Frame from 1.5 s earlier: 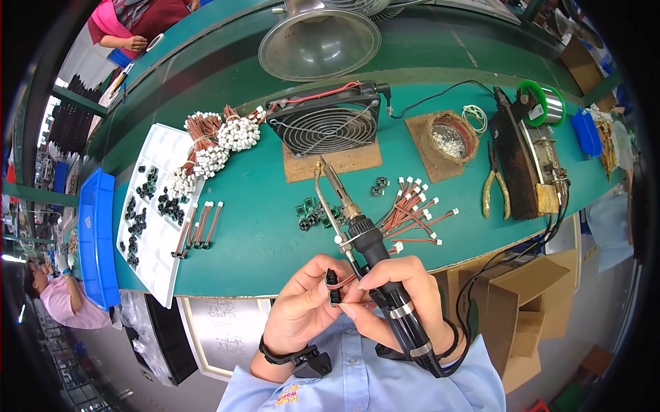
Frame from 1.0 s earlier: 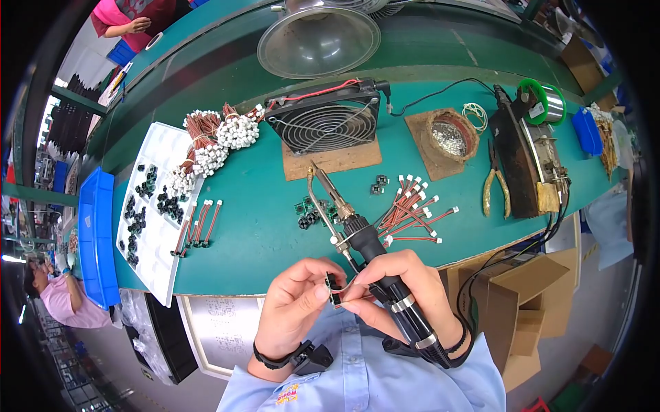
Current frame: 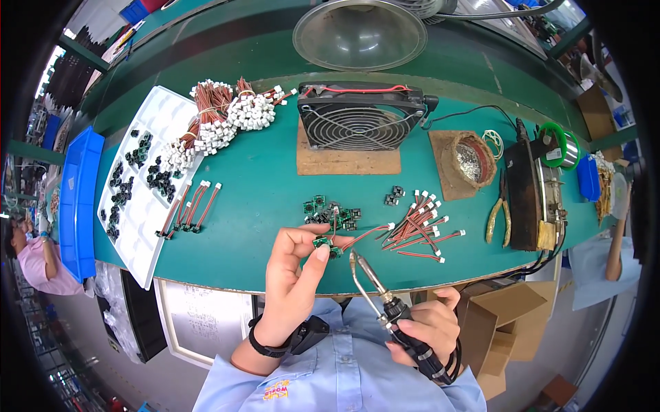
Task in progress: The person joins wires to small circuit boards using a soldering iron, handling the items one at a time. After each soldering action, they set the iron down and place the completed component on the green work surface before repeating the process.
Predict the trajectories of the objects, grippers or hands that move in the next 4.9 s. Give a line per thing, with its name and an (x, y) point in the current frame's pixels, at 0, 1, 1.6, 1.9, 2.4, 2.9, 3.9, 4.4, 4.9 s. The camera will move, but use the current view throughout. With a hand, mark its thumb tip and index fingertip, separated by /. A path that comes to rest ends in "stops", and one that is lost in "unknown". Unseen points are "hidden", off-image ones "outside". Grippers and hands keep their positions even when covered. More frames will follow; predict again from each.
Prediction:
black soldering iron with solder feed tube: (400, 317) (399, 316) (398, 315) (399, 318) (400, 321) (480, 244) (425, 242) (451, 253) (431, 265)
small circuit board pair with red connector wires: (327, 246) (333, 247) (334, 246) (334, 245) (333, 247) (331, 275) (200, 227) stops
small green and black circuit board pair: hidden hidden hidden hidden hidden hidden hidden (316, 215) (363, 306)
red and black wire with white plug: hidden hidden hidden hidden hidden hidden hidden (430, 259) (396, 302)
left hand: (324, 247)/(321, 240) (332, 251)/(326, 244) (334, 251)/(326, 245) (333, 251)/(327, 244) (330, 250)/(327, 241) (322, 273)/(324, 264) (293, 257)/(292, 233) (313, 242)/(309, 227) (350, 306)/(360, 294)

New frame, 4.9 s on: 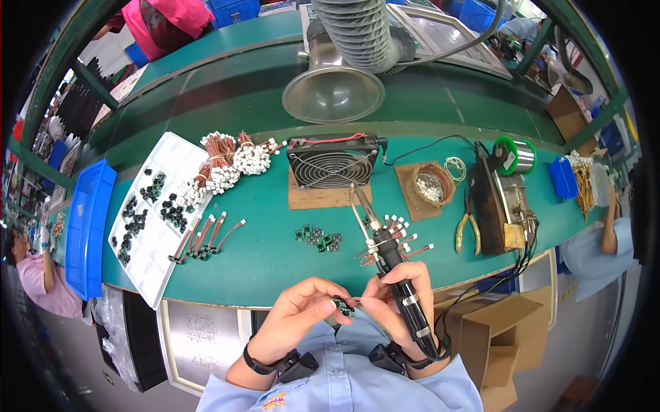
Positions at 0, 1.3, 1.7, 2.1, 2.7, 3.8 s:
black soldering iron with solder feed tube: (394, 268) (368, 279) (367, 276) (369, 277) (371, 276) (376, 279)
small green and black circuit board pair: (343, 306) (329, 314) (330, 313) (332, 314) hidden (342, 314)
red and black wire with white plug: (369, 300) (349, 315) (348, 313) (350, 313) (353, 312) (363, 310)
right hand: (364, 302)/(389, 278) (339, 317)/(358, 296) (340, 316)/(359, 294) (342, 317)/(360, 294) (342, 317)/(361, 293) (353, 319)/(370, 295)

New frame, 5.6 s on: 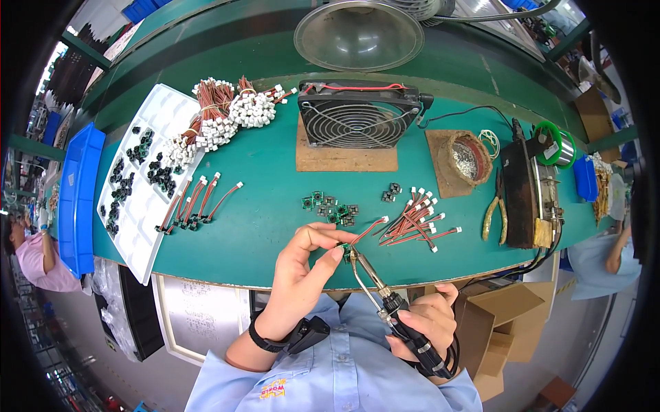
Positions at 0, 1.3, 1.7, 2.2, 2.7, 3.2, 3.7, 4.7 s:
black soldering iron with solder feed tube: (399, 313) (400, 315) (465, 272) (453, 242) (421, 220) (450, 243) (409, 254) (402, 261)
small green and black circuit board pair: hidden (349, 251) (345, 256) (310, 256) (320, 258) (328, 261) (348, 276) (350, 283)
red and black wire with white plug: hidden (373, 228) (375, 234) (341, 232) (344, 233) (363, 250) (371, 272) (365, 278)
red and black wire with white plug: (425, 237) (425, 237) (425, 237) (425, 234) (422, 249) (416, 270) (377, 296) (386, 308)
right hand: (385, 335)/(398, 313) (386, 337)/(397, 317) (445, 281)/(470, 261) (435, 248)/(445, 235) (417, 235)/(417, 223) (402, 267)/(444, 257) (368, 293)/(402, 270) (362, 306)/(395, 281)

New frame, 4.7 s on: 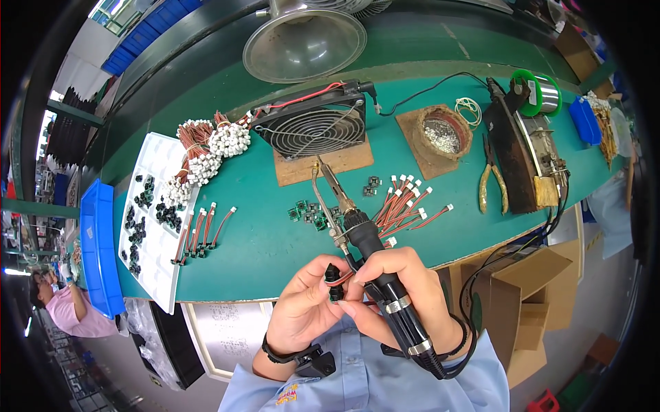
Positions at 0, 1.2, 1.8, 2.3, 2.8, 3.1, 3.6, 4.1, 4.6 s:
black soldering iron with solder feed tube: (373, 253) (374, 251) (374, 251) (381, 247) (452, 250) (402, 298) stops
small green and black circuit board pair: (334, 282) (339, 283) (338, 282) (338, 283) (320, 245) (320, 238) stops
red and black wire with white plug: (349, 275) (350, 278) (350, 278) (353, 276) (354, 237) (324, 220) (319, 219) stops
red and black wire with white plug: (361, 302) (366, 300) (367, 299) (367, 292) (354, 238) (349, 221) (348, 218) stops
left hand: (317, 284)/(342, 263) (326, 282)/(346, 263) (325, 282)/(344, 266) (330, 282)/(339, 273) (316, 246)/(321, 241) (316, 240)/(315, 234) stops
right hand: (345, 302)/(364, 274) (350, 305)/(366, 270) (352, 304)/(365, 267) (360, 298)/(364, 262) (425, 301)/(457, 248) (395, 329)/(411, 293) (393, 328)/(403, 296) stops

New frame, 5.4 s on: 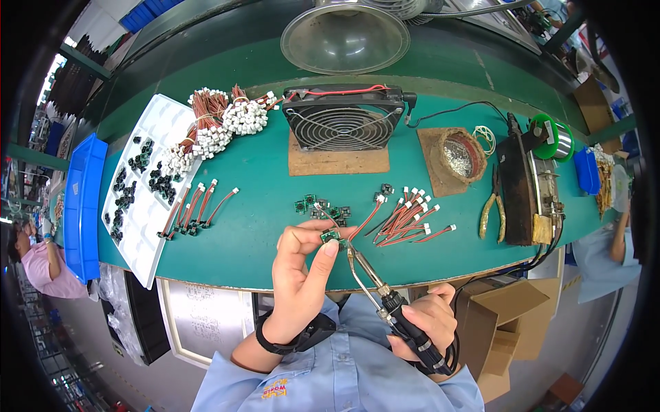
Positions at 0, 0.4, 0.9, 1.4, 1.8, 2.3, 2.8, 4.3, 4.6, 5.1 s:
black soldering iron with solder feed tube: (397, 309) (441, 296) (477, 243) (437, 242) (432, 247) (388, 273) (384, 261) (467, 261) (461, 258) (466, 262)
small green and black circuit board pair: (333, 239) (326, 241) (327, 264) (198, 234) (207, 233) stops
red and black wire with white plug: (330, 219) (338, 228) (346, 241) (218, 213) stops
red and black wire with white plug: (365, 220) (368, 228) (381, 259) (222, 217) stops
red and black wire with white plug: (436, 234) (436, 234) (436, 234) (419, 247) (404, 258) hidden hidden (440, 279) (435, 281) (439, 285)
left hand: (332, 246)/(324, 240) (325, 245)/(322, 242) (313, 264)/(315, 257) (195, 237)/(196, 234) (303, 286)/(301, 264) (356, 289)/(351, 284) (363, 291)/(360, 289) (324, 245)/(323, 237) (337, 232)/(331, 215) (376, 204)/(367, 183)
right hand: (385, 337)/(402, 308) (419, 312)/(442, 287) (458, 243)/(474, 225) (428, 253)/(427, 245) (401, 264)/(420, 260) (376, 293)/(378, 281) (383, 300)/(373, 294) (430, 282)/(459, 273) (425, 284)/(455, 274) (427, 287)/(457, 278)

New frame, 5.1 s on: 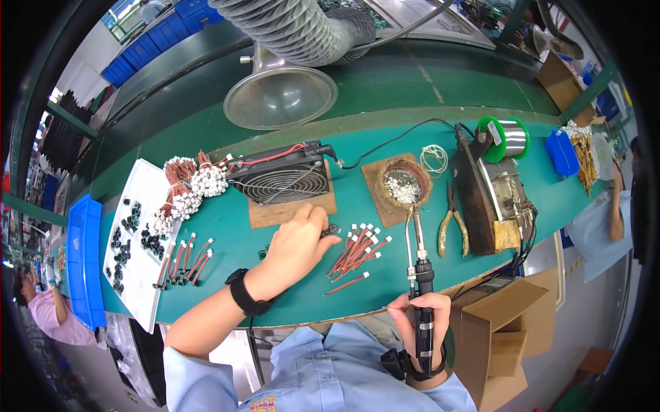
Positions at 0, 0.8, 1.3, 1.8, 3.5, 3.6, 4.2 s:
black soldering iron with solder feed tube: (424, 282) (370, 296) (348, 306) (347, 304) (339, 307) stops
small green and black circuit board pair: (331, 230) (310, 328) (298, 330) (303, 335) stops
red and black wire with white plug: (399, 308) (343, 325) (324, 338) (327, 337) (319, 342) stops
left hand: (333, 242)/(321, 224) (312, 330)/(306, 312) (298, 331)/(297, 311) (302, 335)/(309, 317) (292, 333)/(315, 320) stops
right hand: (390, 311)/(414, 299) (337, 329)/(362, 307) (318, 343)/(339, 322) (324, 341)/(344, 318) (312, 343)/(328, 326) (312, 343)/(328, 325) (315, 340)/(330, 321)

